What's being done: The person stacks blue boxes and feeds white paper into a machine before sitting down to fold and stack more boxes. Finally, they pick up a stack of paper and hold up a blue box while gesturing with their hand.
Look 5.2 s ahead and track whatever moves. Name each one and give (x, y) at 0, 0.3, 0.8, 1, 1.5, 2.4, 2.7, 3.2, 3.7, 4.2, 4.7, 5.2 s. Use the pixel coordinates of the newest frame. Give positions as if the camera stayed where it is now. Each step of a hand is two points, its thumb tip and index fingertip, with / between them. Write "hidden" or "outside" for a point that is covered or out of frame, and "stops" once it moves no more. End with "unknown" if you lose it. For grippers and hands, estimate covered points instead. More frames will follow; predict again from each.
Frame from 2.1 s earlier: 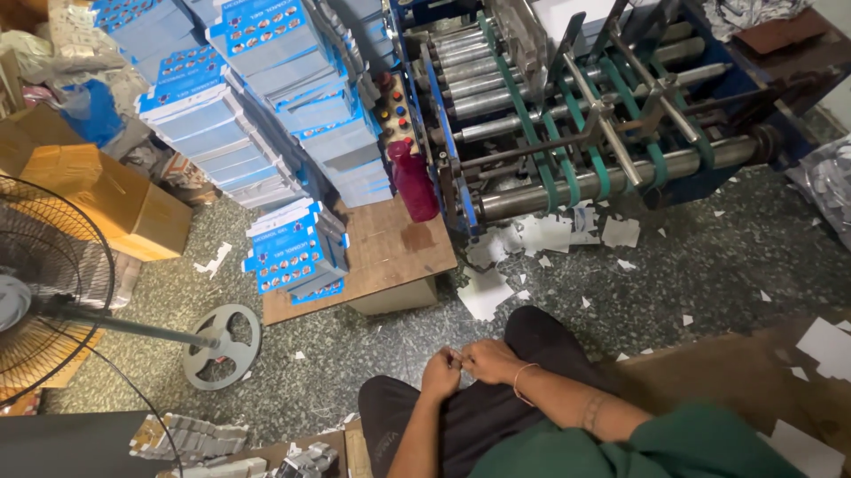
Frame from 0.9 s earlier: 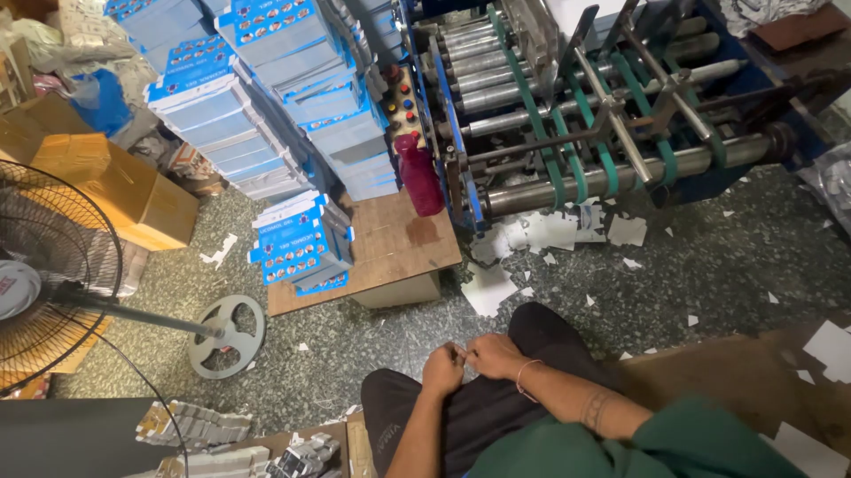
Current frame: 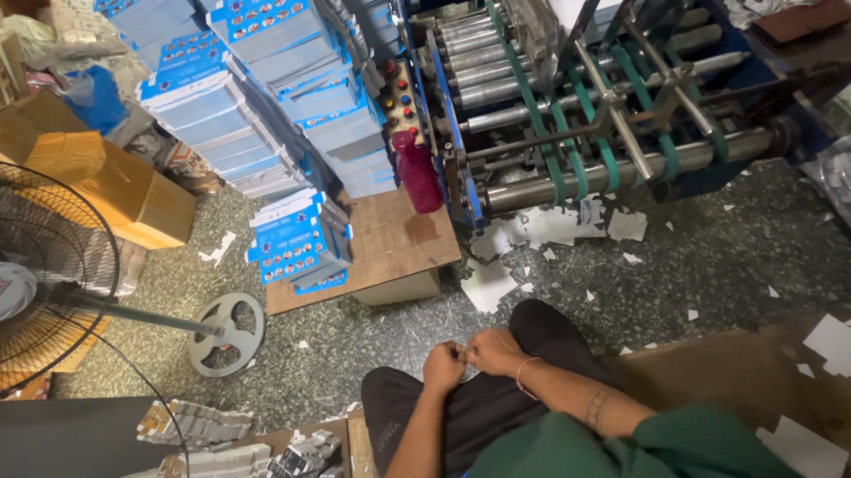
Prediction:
left hand: (464, 353)/(464, 353) (465, 350)/(458, 352) (462, 346)/(456, 349) (460, 346)/(458, 347) (461, 338)/(461, 347) (460, 337)/(462, 344) (457, 333)/(463, 340) (472, 343)/(474, 346) (468, 343)/(470, 342) (467, 342)/(469, 341) (468, 340)/(470, 338) (458, 335)/(461, 333)
right hand: (468, 354)/(475, 355) (470, 350)/(472, 349) (468, 351)/(468, 348) (468, 352)/(468, 348) (463, 344)/(469, 344) (464, 338)/(467, 344) (461, 335)/(468, 344) (478, 320)/(474, 319) (479, 318)/(474, 316) (478, 319)/(470, 316) (479, 317)/(471, 315) (471, 325)/(463, 325)

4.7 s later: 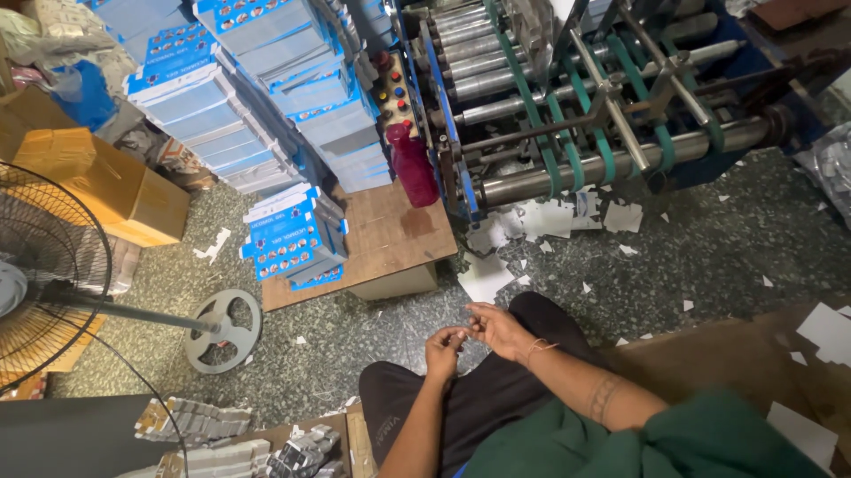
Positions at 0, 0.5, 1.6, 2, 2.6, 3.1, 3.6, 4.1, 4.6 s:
left hand: (464, 332)/(466, 330) (454, 327)/(458, 325) (446, 328)/(454, 330) (441, 327)/(452, 334) (469, 337)/(472, 336) (467, 339)/(468, 335) (467, 334)/(472, 333) (448, 330)/(457, 338) (464, 334)/(467, 334)
right hand: (475, 309)/(467, 307) (467, 317)/(459, 317) (474, 312)/(470, 312) (466, 321)/(465, 326) (478, 308)/(470, 312) (476, 308)/(470, 312) (477, 307)/(471, 310) (475, 313)/(468, 315) (469, 323)/(465, 324)

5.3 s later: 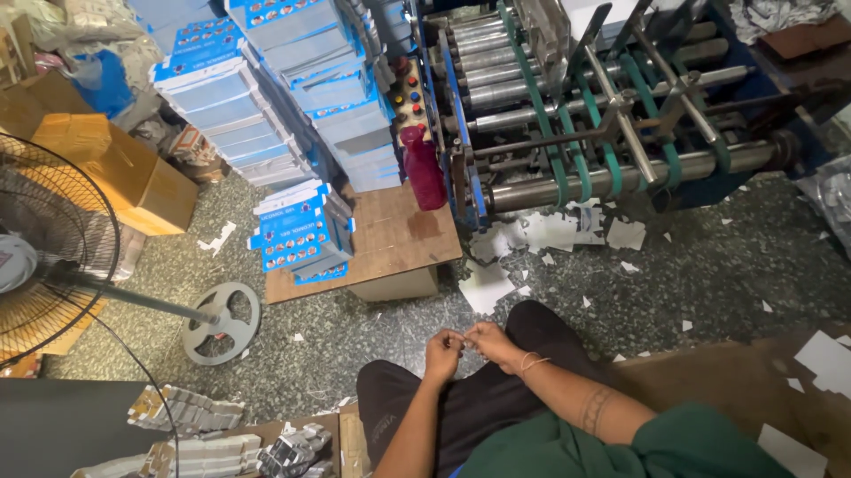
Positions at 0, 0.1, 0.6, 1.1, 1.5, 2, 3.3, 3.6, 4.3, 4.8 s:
stack of flat blue cartons with white backs: (294, 230) (294, 230) (294, 230) (294, 230) (294, 230) (294, 230) (350, 256) (378, 275) (388, 288) (394, 213)
left hand: (458, 338)/(463, 339) (458, 339)/(460, 338) (458, 343)/(460, 343) (465, 337)/(461, 337) (467, 333)/(462, 332) (328, 311)/(332, 311) (346, 285)/(337, 297) (359, 307)/(353, 313) (370, 302)/(376, 305) (382, 237)/(369, 221)
right hand: (466, 335)/(466, 340) (465, 334)/(464, 340) (461, 336)/(463, 341) (460, 331)/(463, 339) (467, 332)/(467, 339) (405, 247)/(408, 251) (374, 237)/(377, 237) (398, 257)/(399, 248) (419, 279)/(412, 263) (414, 217)/(413, 195)

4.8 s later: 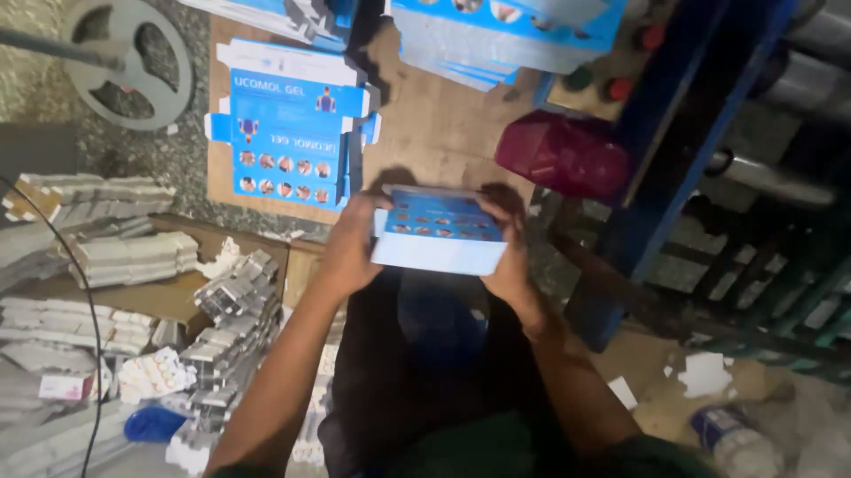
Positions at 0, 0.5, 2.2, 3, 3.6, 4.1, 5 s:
stack of flat blue cartons with white backs: (437, 235) (440, 225) outside outside outside stops
left hand: (398, 239)/(384, 203) (406, 228)/(398, 193) (416, 308)/(416, 284) (413, 297)/(409, 285) (418, 309)/(417, 294) (424, 328)/(419, 302) (265, 232)/(245, 218)
right hand: (465, 234)/(485, 200) (455, 219)/(472, 200) outside outside outside unknown

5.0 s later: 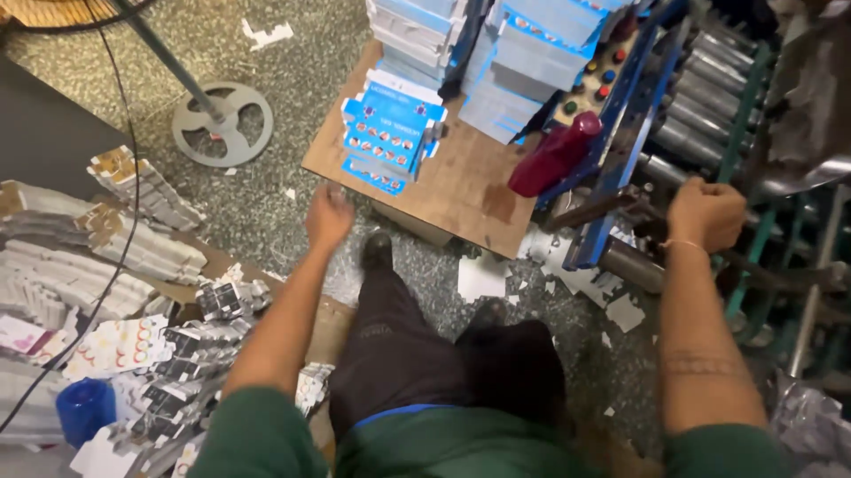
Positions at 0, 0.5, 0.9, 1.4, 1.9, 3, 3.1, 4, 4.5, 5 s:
stack of flat blue cartons with white backs: (392, 122) (386, 129) (390, 134) (386, 136) (396, 143) (407, 152) (405, 152) (402, 153) (386, 153) (410, 202)
left hand: (345, 201)/(335, 187) (339, 119)/(341, 102) (346, 133)/(346, 108) (343, 126)/(340, 128) (365, 183)/(347, 154) (389, 201)/(382, 138) (383, 193)/(378, 141) (381, 183)/(385, 147) (370, 197)/(354, 167) unknown
right hand: (694, 182)/(697, 193) (681, 184)/(686, 193) (675, 183)/(678, 193) (676, 186)/(676, 195) (673, 191)/(671, 201) (673, 198)/(669, 207) (672, 198)/(670, 208) (674, 197)/(671, 207) (678, 203)/(674, 212) (540, 257)/(559, 242)

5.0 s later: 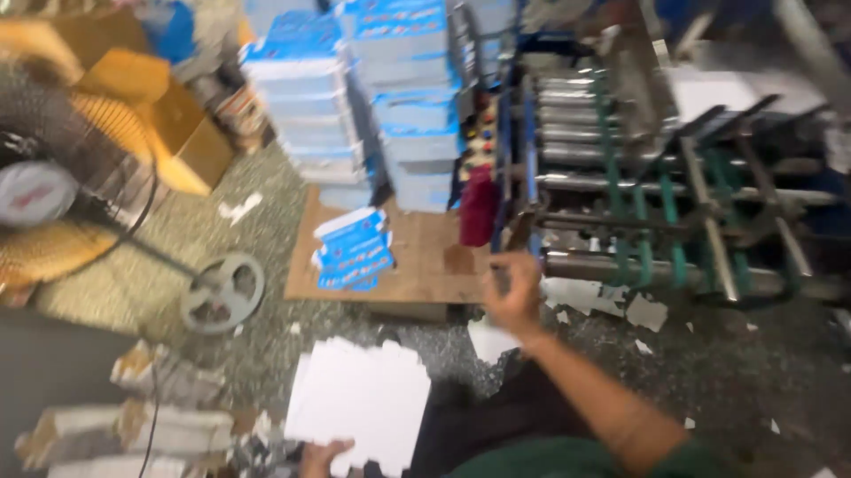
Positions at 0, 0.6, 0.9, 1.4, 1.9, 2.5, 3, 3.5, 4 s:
stack of flat blue cartons with white backs: (382, 295) (426, 328) (444, 300) (446, 288) (443, 310) (483, 342) (651, 168) (680, 61) (655, 74)
right hand: (485, 283)/(493, 264) (458, 352)/(475, 304) (469, 313)/(489, 288) (459, 292)/(472, 264) (458, 339)/(478, 312) (488, 372)/(484, 351) (655, 212)/(642, 204) (693, 57)/(674, 64) (665, 64)/(658, 96)

